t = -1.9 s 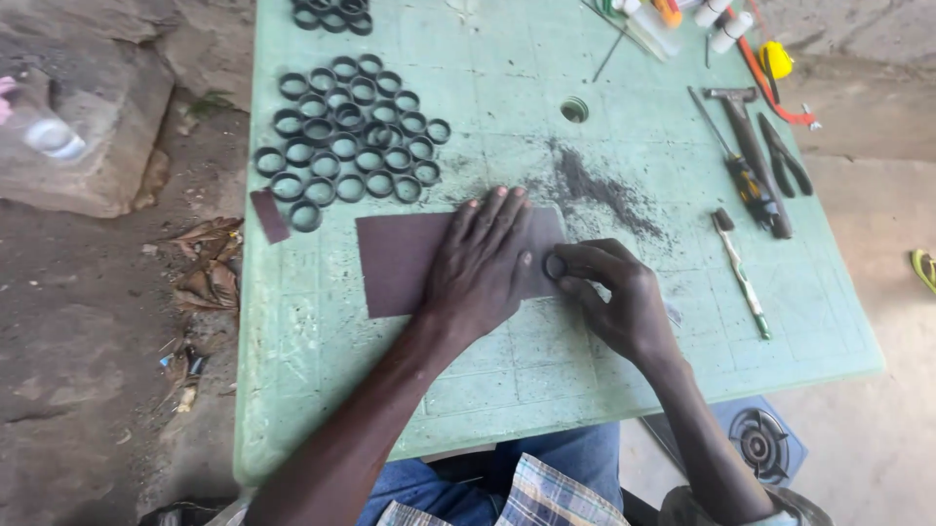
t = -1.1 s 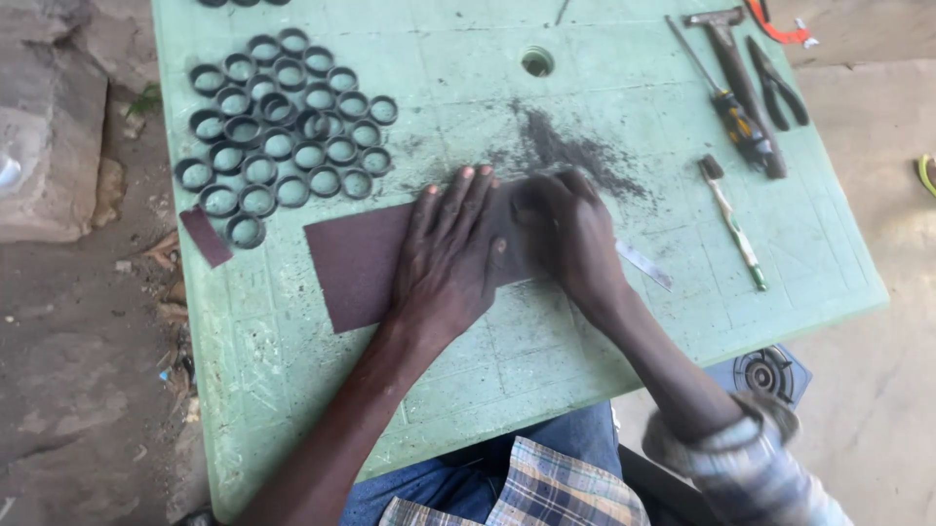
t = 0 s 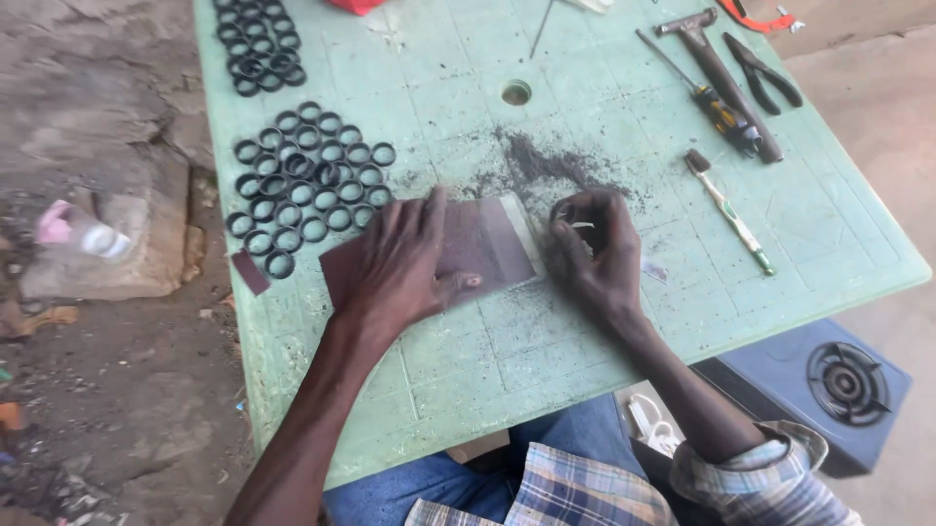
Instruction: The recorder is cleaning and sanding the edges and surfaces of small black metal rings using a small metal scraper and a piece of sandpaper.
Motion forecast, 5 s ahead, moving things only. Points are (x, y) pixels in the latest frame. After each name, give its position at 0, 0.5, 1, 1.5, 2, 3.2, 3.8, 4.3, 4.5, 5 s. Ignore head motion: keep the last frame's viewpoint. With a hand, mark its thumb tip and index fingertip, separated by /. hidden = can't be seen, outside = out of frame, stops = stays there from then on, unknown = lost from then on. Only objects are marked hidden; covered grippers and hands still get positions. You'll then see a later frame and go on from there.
large maroon sandpaper sheet: (431, 260) (452, 229) (445, 232) (418, 356) (467, 219) (426, 327) (476, 261) (516, 312) (492, 296) (525, 324)
small black metal ring: (563, 216) (600, 208) (598, 212) (602, 210) (754, 142) hidden hidden hidden hidden hidden
left hand: (478, 290)/(437, 177) (484, 201)/(472, 182) (468, 206)/(460, 195) (413, 341)/(432, 306) (465, 190)/(501, 179) (442, 338)/(451, 336) (450, 215)/(419, 204) (463, 251)/(461, 254) (451, 267)/(427, 239) (477, 271)/(483, 276)
right hand: (555, 226)/(567, 207) (589, 210)/(608, 198) (595, 213)/(608, 204) (590, 214)/(609, 203) (746, 150)/(755, 149) (487, 373)/(465, 347) (561, 292)/(554, 289) (582, 326)/(545, 311) (583, 315)/(554, 309) (608, 342)/(576, 328)

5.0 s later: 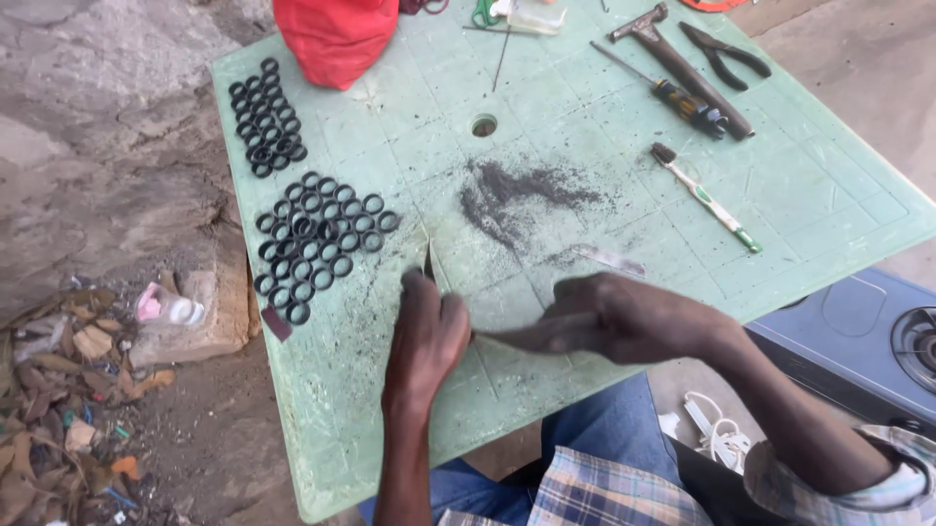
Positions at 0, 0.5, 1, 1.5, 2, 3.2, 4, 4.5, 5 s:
large maroon sandpaper sheet: (483, 335) (502, 263) (522, 212) (407, 308) (415, 318) (425, 313) (429, 326) (421, 328) (423, 332)
small black metal ring: hidden hidden hidden hidden hidden (509, 274) (489, 270) (477, 281) (486, 306)
left hand: (440, 292)/(444, 296) (471, 220)/(433, 204) (498, 165)/(480, 161) (343, 275)/(300, 220) (396, 308)/(351, 298) (470, 299)/(469, 243) (468, 304)/(472, 254) (469, 305)/(468, 257) (476, 304)/(454, 264)
right hand: (551, 341)/(527, 332) (577, 281)/(553, 277) (558, 251)/(571, 263) (507, 295)/(503, 271) (523, 278)/(519, 279) (508, 270)/(508, 262) (490, 269)/(496, 261) (480, 295)/(481, 274) (500, 308)/(481, 293)

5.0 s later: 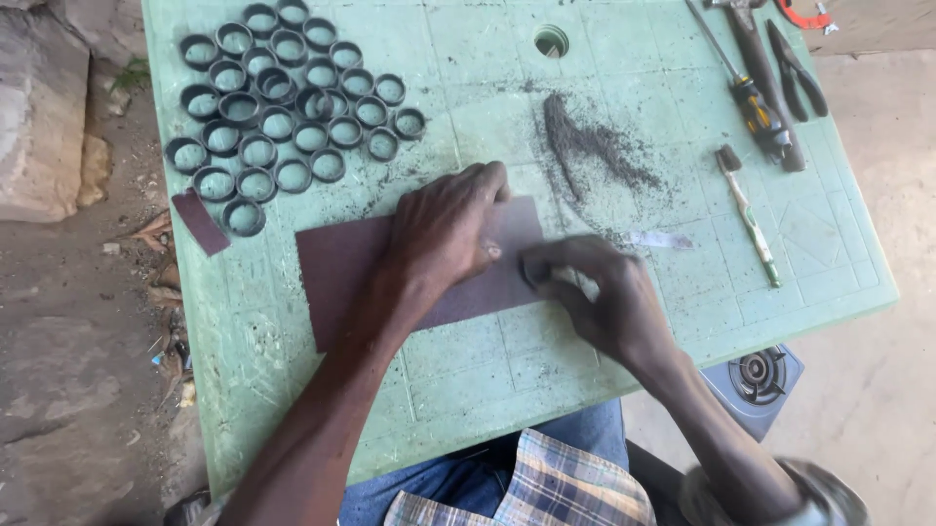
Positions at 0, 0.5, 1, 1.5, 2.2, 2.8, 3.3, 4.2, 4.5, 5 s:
small black metal ring: (532, 269) (533, 231) (527, 232) (548, 282) (584, 233) (531, 213) (541, 224) (541, 270) (526, 219) (541, 255)
right hand: (544, 274)/(530, 251) (529, 263)/(540, 209) (536, 234)/(525, 217) (552, 279)/(543, 271) (602, 235)/(574, 215) (546, 237)/(529, 210) (555, 243)/(552, 191) (533, 281)/(540, 259) (525, 227)/(530, 219) (537, 257)/(539, 247)

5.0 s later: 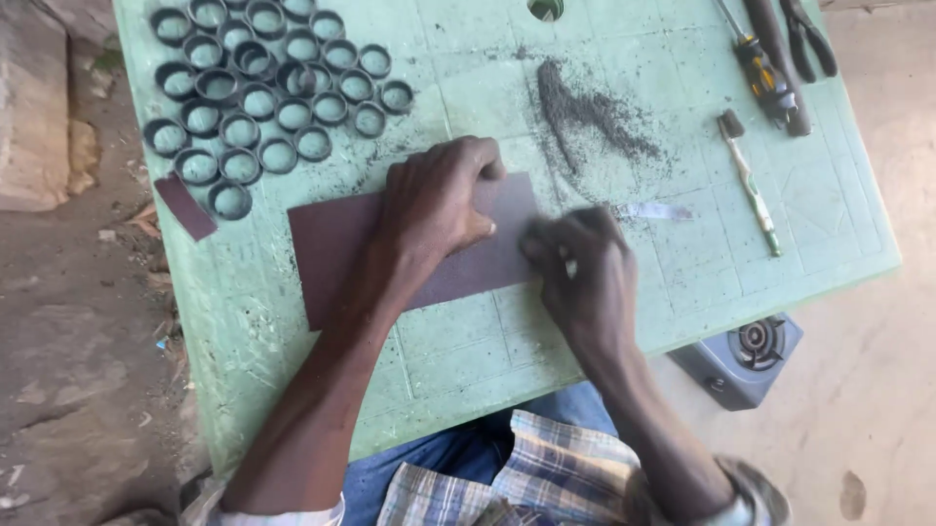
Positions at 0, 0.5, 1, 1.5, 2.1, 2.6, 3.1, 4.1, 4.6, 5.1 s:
small black metal ring: (534, 240) (525, 223) (516, 205) (552, 195) (582, 222) (508, 242) (508, 242) (529, 250) (546, 257) (553, 256)
right hand: (531, 241)/(532, 231) (529, 233)/(531, 223) (520, 210)/(523, 198) (550, 207)/(552, 176) (620, 214)/(586, 196) (578, 231)/(572, 212) (555, 229)/(543, 234) (555, 262)/(536, 221) (590, 249)/(565, 229) (596, 248)/(569, 234)

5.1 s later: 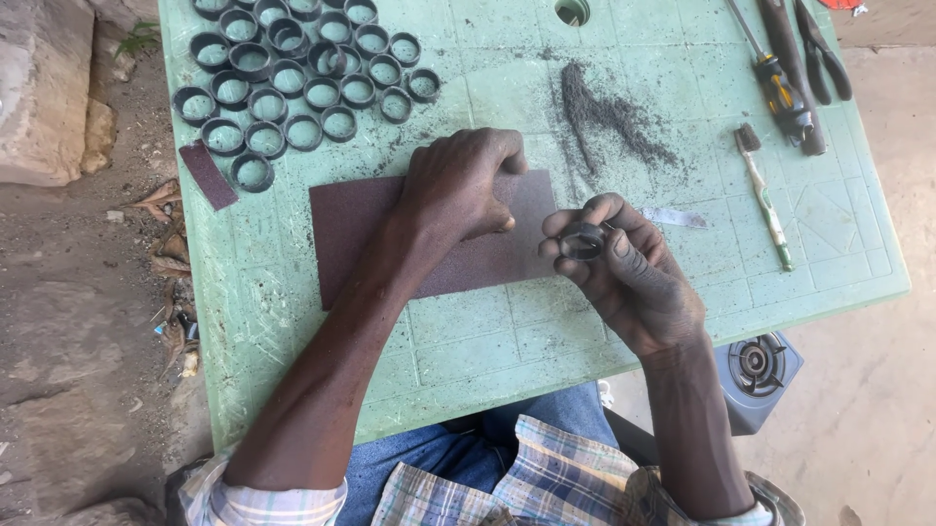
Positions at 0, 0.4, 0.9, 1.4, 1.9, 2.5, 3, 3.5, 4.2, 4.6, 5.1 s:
small black metal ring: (581, 241) (581, 244) (566, 222) (559, 257) hidden hidden hidden hidden hidden (586, 200) (558, 273)
left hand: (509, 224)/(513, 173) (509, 225)/(513, 175) (509, 223)/(514, 175) (503, 205)/(518, 175) (503, 210)/(515, 182) (501, 207)/(514, 177) (501, 214)/(509, 186) (500, 214)/(507, 182) (498, 211)/(508, 175) (509, 233)/(515, 181) (512, 224)/(516, 178)
right hand: (618, 239)/(591, 226) (616, 242)/(591, 227) (569, 236)/(570, 229) (561, 256)/(563, 246) (566, 259)/(553, 252) (551, 255)/(543, 238) (539, 237)/(533, 200) (544, 264)/(526, 231) (536, 273)/(528, 249) (595, 192)/(574, 196) (572, 271)/(555, 268)

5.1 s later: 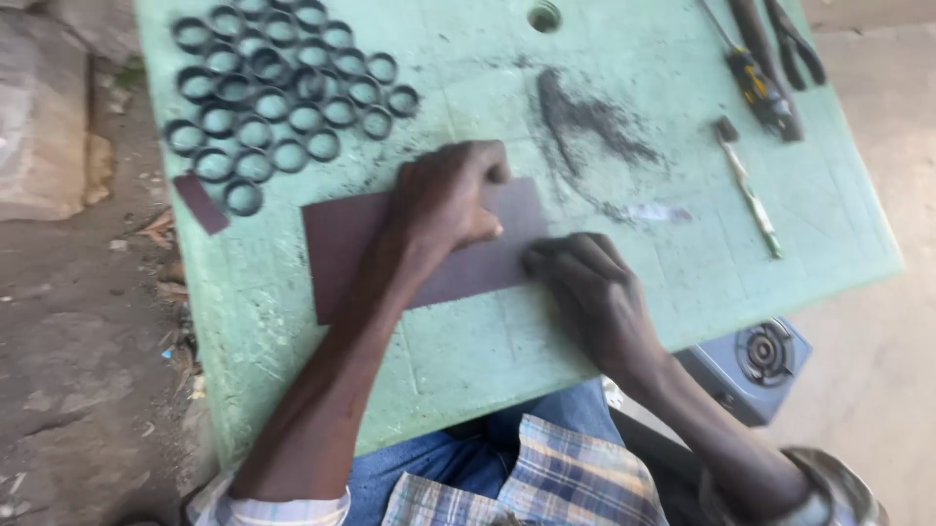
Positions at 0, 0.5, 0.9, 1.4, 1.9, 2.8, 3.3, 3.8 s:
small black metal ring: (532, 262) (510, 183) hidden hidden hidden (523, 216) (512, 223) (523, 277)
right hand: (550, 261)/(533, 259) (525, 221)/(520, 199) (525, 231)/(525, 224) (520, 219)/(518, 219) (526, 236)/(523, 217) (531, 205)/(524, 197) (515, 242)/(511, 225) (537, 272)/(527, 267)

